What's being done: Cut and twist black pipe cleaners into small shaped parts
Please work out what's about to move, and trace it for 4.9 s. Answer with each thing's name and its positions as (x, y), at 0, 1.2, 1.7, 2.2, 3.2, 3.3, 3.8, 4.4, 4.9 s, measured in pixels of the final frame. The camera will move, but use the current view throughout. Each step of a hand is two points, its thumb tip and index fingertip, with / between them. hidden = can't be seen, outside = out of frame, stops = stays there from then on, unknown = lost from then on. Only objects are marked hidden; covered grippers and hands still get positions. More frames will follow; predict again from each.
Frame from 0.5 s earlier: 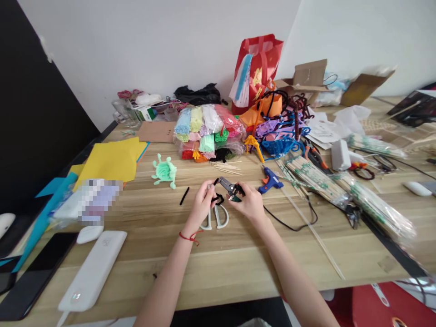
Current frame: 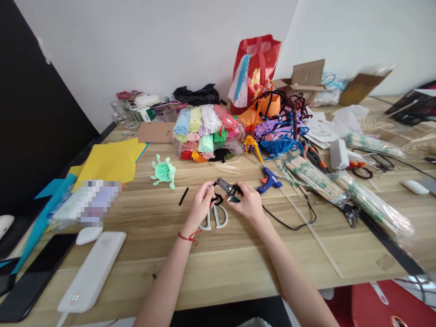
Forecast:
green-handled cutting pliers: (231, 190) (231, 191) (232, 193) (237, 190) (239, 195) stops
black pipe cleaner: (214, 184) (213, 185) (213, 185) (208, 181) (230, 187) (230, 187) (231, 184) (224, 177) (228, 185)
left hand: (215, 188)/(217, 184) (213, 188)/(216, 186) (213, 189)/(215, 186) (208, 185)/(213, 182) (211, 189)/(213, 181) (210, 189)/(215, 183) (218, 201)/(226, 201) (219, 194)/(223, 190) (225, 200)/(225, 208)
right hand: (229, 198)/(233, 187) (227, 200)/(231, 187) (227, 201)/(230, 191) (231, 195)/(239, 185) (250, 178)/(251, 179) (250, 178)/(252, 178) (245, 180)/(247, 180) (229, 195)/(229, 191) (227, 197)/(229, 198)

